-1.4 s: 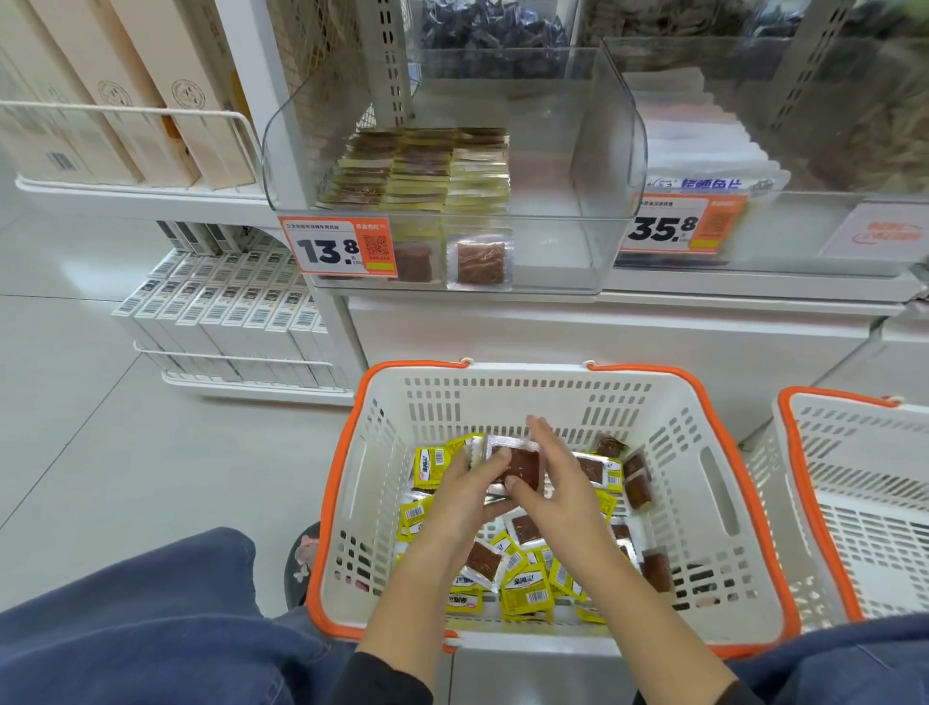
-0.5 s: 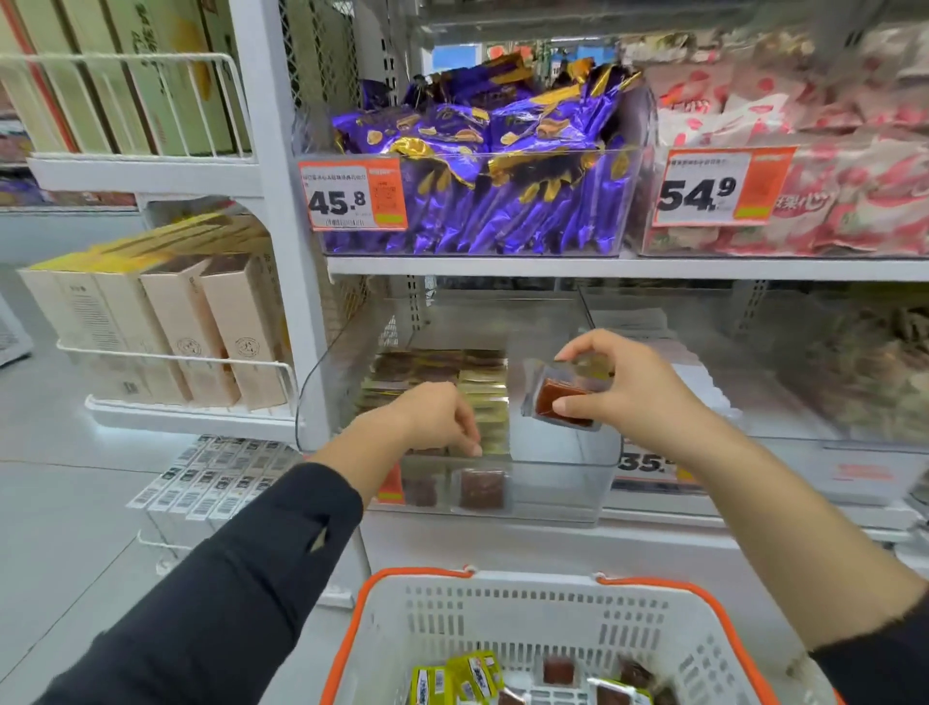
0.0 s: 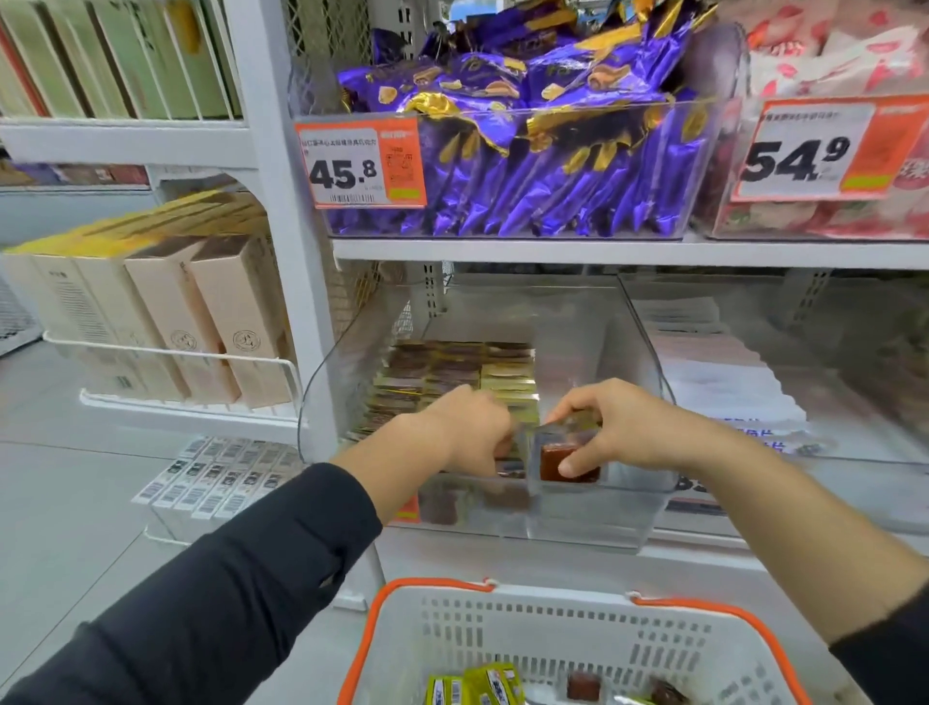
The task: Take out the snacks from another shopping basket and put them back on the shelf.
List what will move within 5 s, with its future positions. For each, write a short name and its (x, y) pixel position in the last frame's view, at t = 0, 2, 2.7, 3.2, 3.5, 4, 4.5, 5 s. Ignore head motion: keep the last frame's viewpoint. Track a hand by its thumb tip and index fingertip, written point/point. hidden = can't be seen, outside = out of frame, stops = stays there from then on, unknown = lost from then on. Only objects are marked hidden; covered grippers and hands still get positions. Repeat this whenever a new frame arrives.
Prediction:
small stack of brown snack packets: (568, 455) (505, 501) stops
left hand: (501, 462)/(490, 448) outside outside outside outside outside outside outside
right hand: (555, 472)/(543, 430) outside outside outside outside outside outside outside

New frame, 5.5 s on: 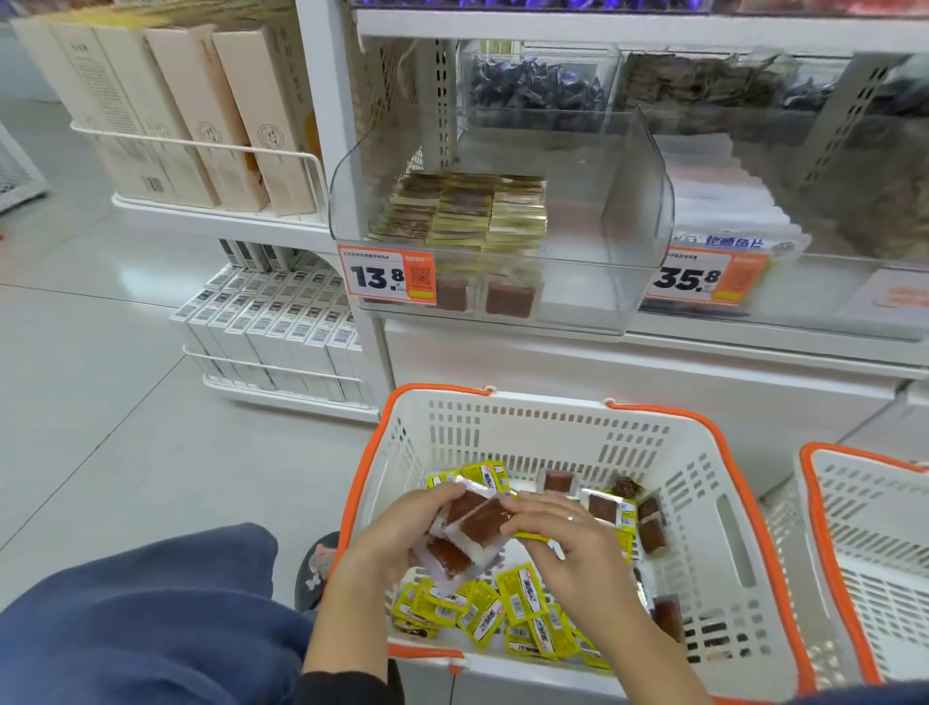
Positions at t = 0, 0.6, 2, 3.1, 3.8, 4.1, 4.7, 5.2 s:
bunch of brown snack packets: (470, 531) (519, 502) (539, 493) (548, 497) (564, 363) (643, 160) (574, 188) (557, 235)
left hand: (463, 484)/(478, 504) (530, 481)/(534, 484) (527, 467)/(537, 470) (522, 498)/(536, 466) (545, 315)/(559, 348) (506, 210)/(510, 212) (510, 288)/(503, 255) (506, 280)/(499, 251)
right hand: (518, 533)/(498, 522) (547, 491)/(549, 457) (546, 486)/(540, 469) (555, 490)/(555, 479) (529, 382)/(544, 352) (619, 176)/(640, 122) (562, 213)/(552, 181) (551, 261)/(541, 244)

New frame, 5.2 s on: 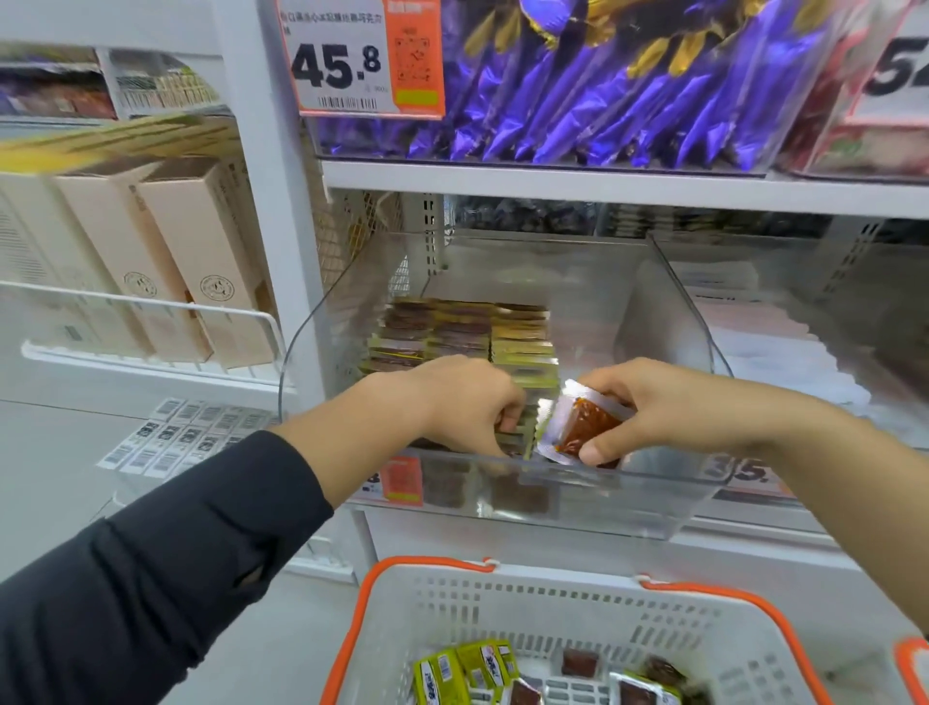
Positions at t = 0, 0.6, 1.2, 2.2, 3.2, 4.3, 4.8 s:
small stack of brown snack packets: (518, 491) (518, 491) (542, 481) (535, 484) (520, 494) stops
bunch of brown snack packets: (584, 426) (560, 429) (631, 380) (625, 411) (605, 404) (477, 409) (483, 406)
single brown snack packet: (446, 484) (446, 484) (446, 484) (446, 484) (438, 439) (407, 368) (421, 417)
left hand: (515, 464)/(503, 426) (489, 397)/(497, 399) (536, 469)/(525, 459) (528, 450)/(510, 461) (430, 420)/(426, 431) (390, 356)/(391, 334) (398, 408)/(406, 401)
right hand: (579, 464)/(562, 435) (554, 457)/(544, 443) (613, 392)/(606, 372) (612, 421)/(622, 411) (589, 412)/(618, 407) (445, 461)/(444, 419) (456, 444)/(451, 407)

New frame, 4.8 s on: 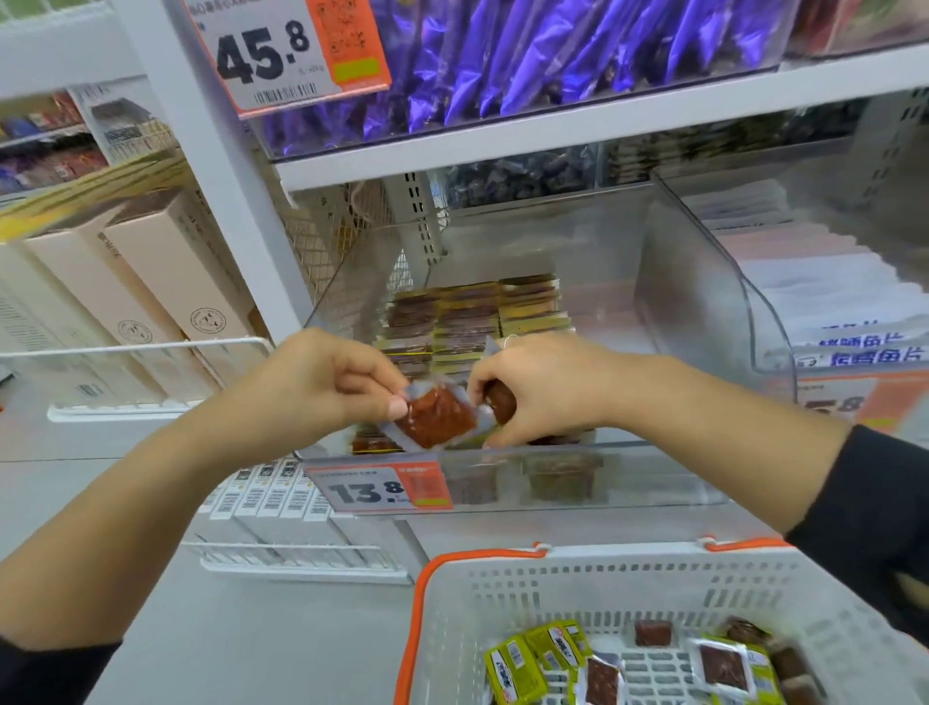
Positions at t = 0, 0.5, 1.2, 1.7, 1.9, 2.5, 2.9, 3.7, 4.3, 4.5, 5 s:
bunch of brown snack packets: (499, 392) (540, 343) (622, 352) (660, 337) (671, 331) (593, 300) (581, 296) (584, 294) (593, 307) stops
single brown snack packet: (436, 416) (469, 452) (475, 463) (468, 486) stops
left hand: (407, 412)/(413, 403) (448, 446)/(463, 455) (478, 439)/(458, 424) (613, 445)/(639, 452) (585, 429)/(601, 471) (533, 369)/(519, 332) (529, 368)/(521, 330) (529, 370)/(519, 331) (500, 503)/(529, 496) (570, 698)/(587, 690) outside
right hand: (477, 438)/(466, 400) (514, 374)/(485, 347) (639, 358)/(619, 350) (706, 329)/(676, 331) (707, 332)/(686, 328) (611, 295)/(613, 300) (595, 292)/(606, 251) (575, 288)/(597, 304) (644, 508)/(630, 529) (673, 702)/outside outside

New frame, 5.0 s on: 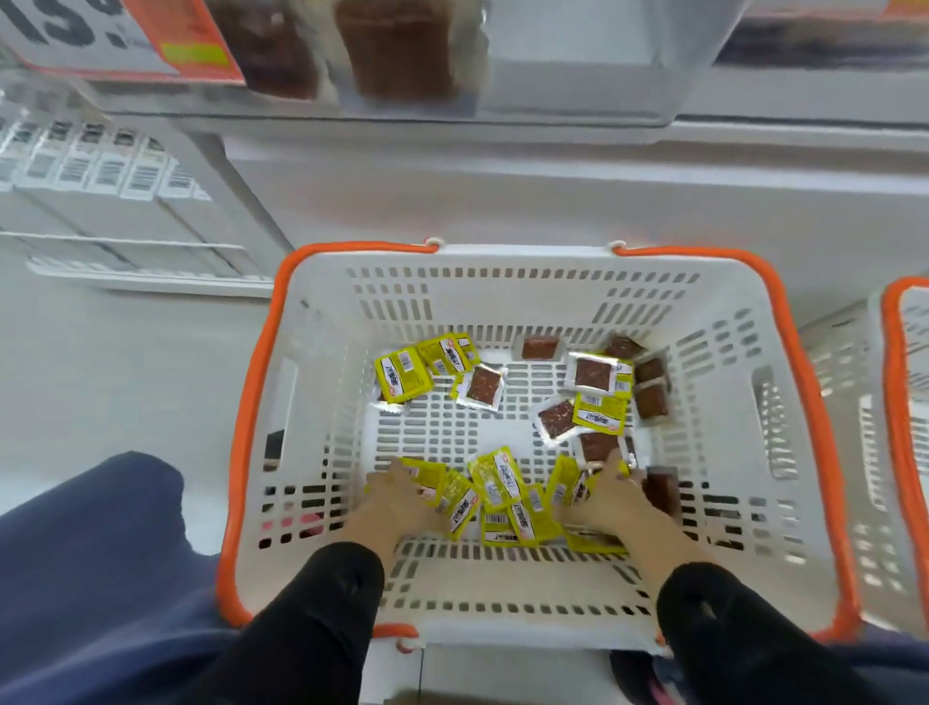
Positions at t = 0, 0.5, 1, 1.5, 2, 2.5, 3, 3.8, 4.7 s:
handful of yellow and brown snack packets: (501, 494) (501, 469) (512, 477) (510, 500) (509, 487) (506, 409) (556, 415) (599, 469) (566, 453)
left hand: (454, 523)/(391, 454) (488, 505)/(466, 472) (518, 504)/(488, 435) (492, 505)/(458, 483) (505, 511)/(500, 489) (496, 416)/(466, 397) (508, 398)/(520, 344) (536, 443)/(575, 414) (553, 491)/(516, 406)
right hand: (542, 506)/(620, 444) (494, 507)/(539, 433) (517, 468)/(556, 428) (516, 513)/(554, 478) (502, 518)/(513, 505) (517, 399)/(535, 400) (580, 397)/(569, 380) (608, 454)/(598, 402) (618, 449)/(617, 393)

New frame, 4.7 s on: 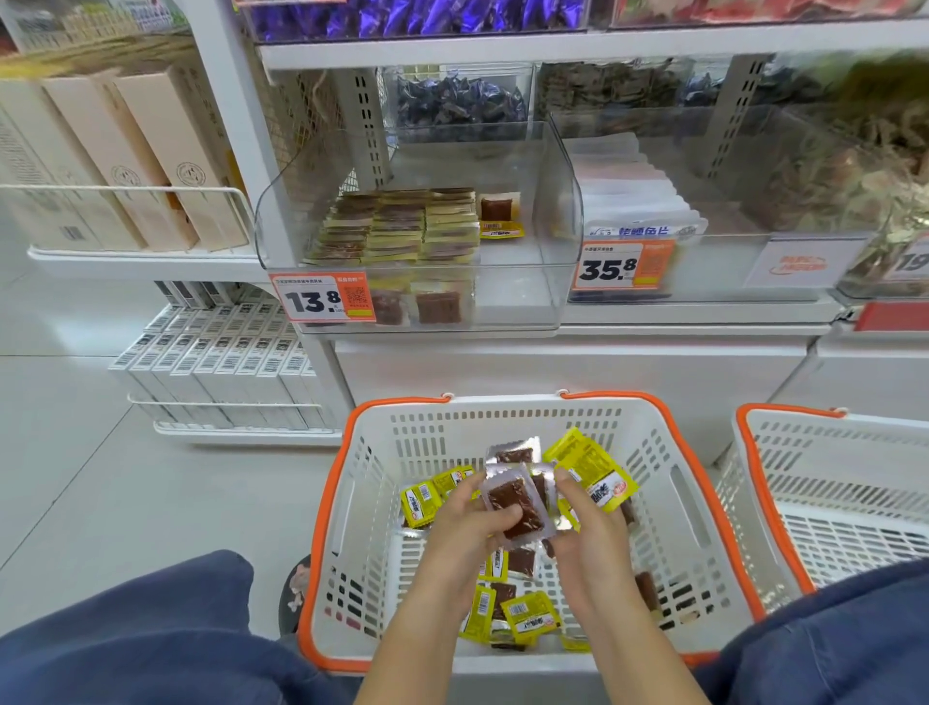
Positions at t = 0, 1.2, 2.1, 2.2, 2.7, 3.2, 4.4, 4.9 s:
handful of yellow and brown snack packets: (530, 494) (528, 500) (513, 484) (488, 487) (497, 515) (504, 498) (493, 501) (494, 407)
left hand: (524, 514)/(501, 474) (515, 500)/(511, 479) (502, 481)/(493, 461) (483, 489)/(490, 477) (488, 472)/(516, 486) (499, 483)/(504, 466) (502, 472)/(494, 453) (486, 371)/(492, 378)
right hand: (549, 473)/(559, 464) (552, 476)/(535, 478) (557, 476)/(560, 467) (564, 471)/(569, 449) (523, 514)/(473, 487) (550, 478)/(565, 427) (473, 519)/(479, 466) (474, 429)/(504, 362)

